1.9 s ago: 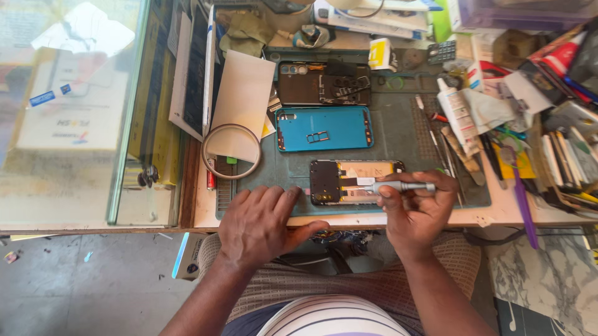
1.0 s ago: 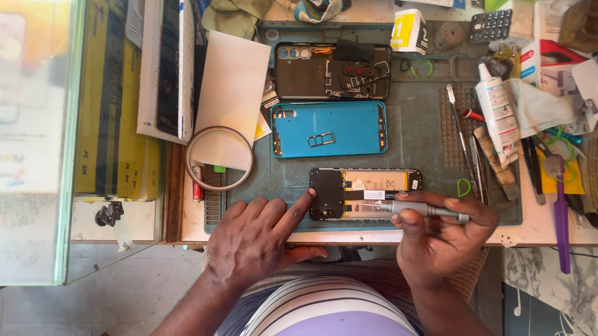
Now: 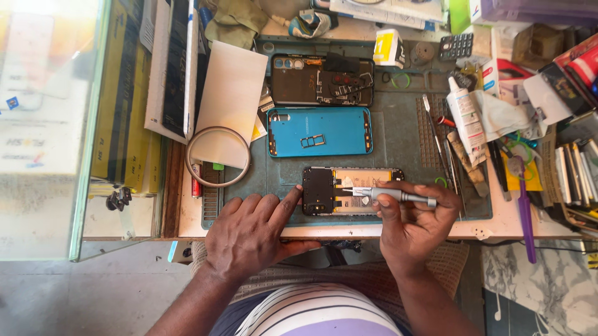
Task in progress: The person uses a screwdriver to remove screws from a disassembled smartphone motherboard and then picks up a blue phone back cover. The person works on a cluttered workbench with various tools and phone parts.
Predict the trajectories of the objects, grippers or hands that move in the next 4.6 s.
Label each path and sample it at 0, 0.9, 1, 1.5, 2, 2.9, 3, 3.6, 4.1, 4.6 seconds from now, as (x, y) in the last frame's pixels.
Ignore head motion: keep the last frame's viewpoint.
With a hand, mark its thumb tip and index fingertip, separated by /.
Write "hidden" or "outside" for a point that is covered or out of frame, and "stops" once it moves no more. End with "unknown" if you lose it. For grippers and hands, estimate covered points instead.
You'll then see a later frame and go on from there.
silver precision screwdriver: (392, 194) (391, 192) (386, 191) (347, 196) (346, 194) (345, 198) (346, 196) (344, 196) (322, 208) (318, 191)
left hand: (314, 249)/(295, 186) (311, 228)/(289, 183) (312, 232)/(289, 184) (313, 247)/(290, 188) stops
right hand: (385, 199)/(421, 187) (382, 196)/(418, 190) (377, 195)/(414, 188) (336, 200)/(363, 186) (336, 198)/(361, 184) (334, 201)/(358, 187) (336, 199)/(362, 185) (331, 199)/(356, 184) (315, 211)/(310, 184) (313, 199)/(311, 161)

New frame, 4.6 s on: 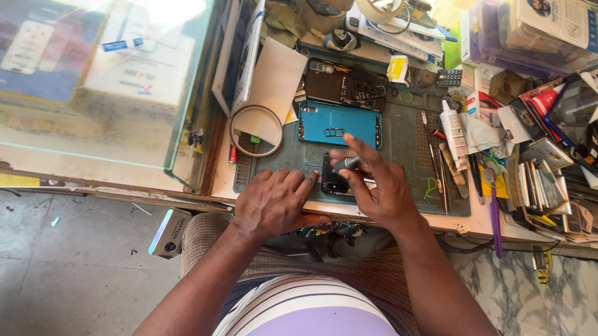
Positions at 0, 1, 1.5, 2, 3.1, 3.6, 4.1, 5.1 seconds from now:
silver precision screwdriver: (349, 164) (346, 157) (347, 156) (368, 156) hidden hidden hidden (441, 142)
blue phone back cover: (339, 125) (339, 125) (339, 125) (339, 125) (339, 125) (340, 122) (345, 122) (392, 179)
left hand: (328, 224)/(312, 173) (329, 217)/(313, 169) (330, 218)/(314, 170) (328, 220)/(312, 170) (332, 225)/(313, 174) (332, 225)/(313, 172) (334, 209)/(312, 171) (352, 152)/(350, 146)
right hand: (341, 174)/(348, 136) (339, 174)/(348, 135) (338, 170)/(344, 136) (359, 159)/(369, 132) (363, 131)/(368, 123) (381, 126)/(389, 120) (394, 113)/(396, 113) (457, 182)/(400, 181)

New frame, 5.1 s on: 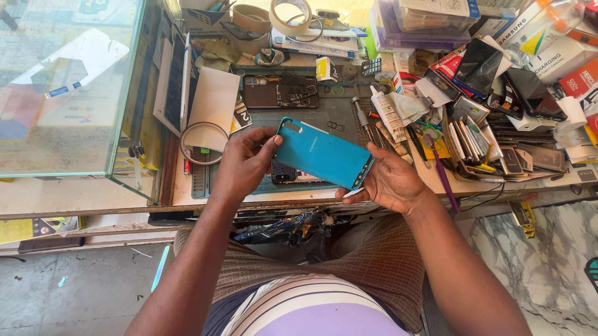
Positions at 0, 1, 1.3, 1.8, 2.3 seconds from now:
blue phone back cover: (323, 154) (346, 155) (359, 130) (368, 115) (343, 133)
left hand: (282, 138)/(284, 136) (268, 168)/(264, 150) (274, 170)/(265, 145) (278, 187)/(260, 141) (272, 172)/(256, 138)
right hand: (373, 142)/(335, 156) (382, 189)/(371, 139) (401, 159)/(377, 133) (409, 148)/(380, 128) (374, 166)/(363, 134)

